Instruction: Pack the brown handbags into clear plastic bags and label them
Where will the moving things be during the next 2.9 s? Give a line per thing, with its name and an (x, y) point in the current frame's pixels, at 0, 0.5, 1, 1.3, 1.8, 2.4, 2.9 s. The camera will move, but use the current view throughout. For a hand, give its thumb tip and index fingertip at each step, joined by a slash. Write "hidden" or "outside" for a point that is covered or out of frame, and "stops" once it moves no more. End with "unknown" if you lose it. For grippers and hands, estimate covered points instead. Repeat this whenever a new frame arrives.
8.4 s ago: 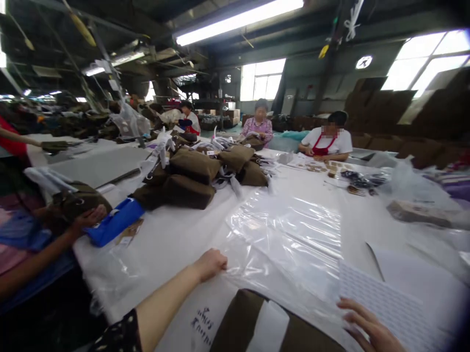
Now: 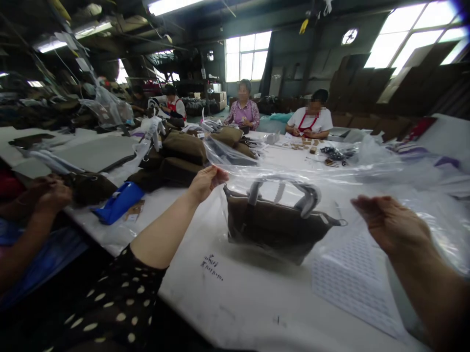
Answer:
brown handbag with wrapped handles: (275, 223) (266, 247) (269, 236) stops
clear plastic bag: (279, 207) (264, 265) (260, 247) stops
small white label sticker: hidden hidden hidden hidden hidden (391, 291) (401, 298)
left hand: (218, 169)/(220, 175) (217, 264)/(218, 270) (319, 276)/(328, 283) (362, 269)/(356, 263) (370, 290)/(360, 275) (386, 300)/(384, 286) (392, 294)/(389, 293)

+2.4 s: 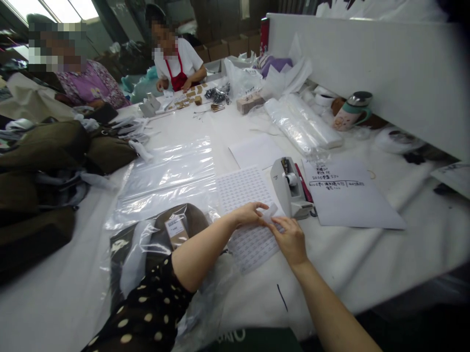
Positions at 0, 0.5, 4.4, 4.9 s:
brown handbag with wrapped handles: (153, 254) (153, 254) outside outside
clear plastic bag: (158, 269) (158, 269) (99, 298) (102, 243)
left hand: (267, 226)/(268, 210) (268, 218)/(270, 215) outside outside
right hand: (271, 223)/(272, 220) (271, 227)/(274, 234) (123, 192)/(137, 188) (199, 184)/(202, 182)

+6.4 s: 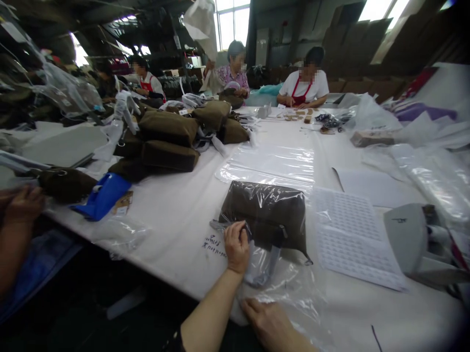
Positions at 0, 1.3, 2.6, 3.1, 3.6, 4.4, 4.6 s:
clear plastic bag: (270, 244) (266, 242) (266, 232) (274, 229) (268, 234) (263, 239) (268, 248)
left hand: (243, 230)/(244, 223) (231, 226)/(233, 230) (259, 237)/(261, 222) (265, 247)/(266, 230) (264, 245)/(266, 230) (252, 258)/(252, 240) (251, 323)/(271, 300)
right hand: (255, 320)/(241, 311) (252, 307)/(247, 312) outside unknown

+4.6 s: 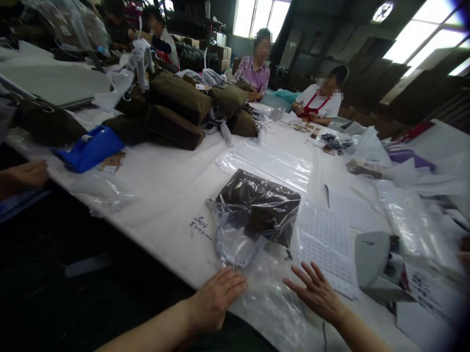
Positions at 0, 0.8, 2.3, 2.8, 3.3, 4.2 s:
brown handbag with wrapped handles: (257, 210) (257, 210) (257, 210) (257, 210) (257, 210) (254, 223)
clear plastic bag: (256, 240) (254, 247) hidden (254, 230) (253, 240) (246, 233)
left hand: (224, 302)/(249, 285) (203, 278)/(208, 285) unknown
right hand: (307, 284)/(287, 282) (260, 278)/(262, 275) unknown

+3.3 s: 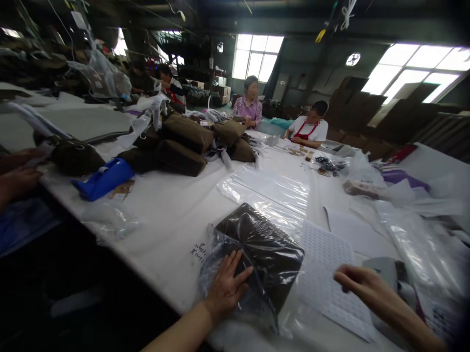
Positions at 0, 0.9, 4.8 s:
clear plastic bag: (253, 269) (246, 262) hidden
left hand: (243, 284)/(251, 269) (198, 258)/(202, 255) (147, 34)/(146, 38)
right hand: (329, 277)/(336, 291) (258, 304)/(250, 289) unknown

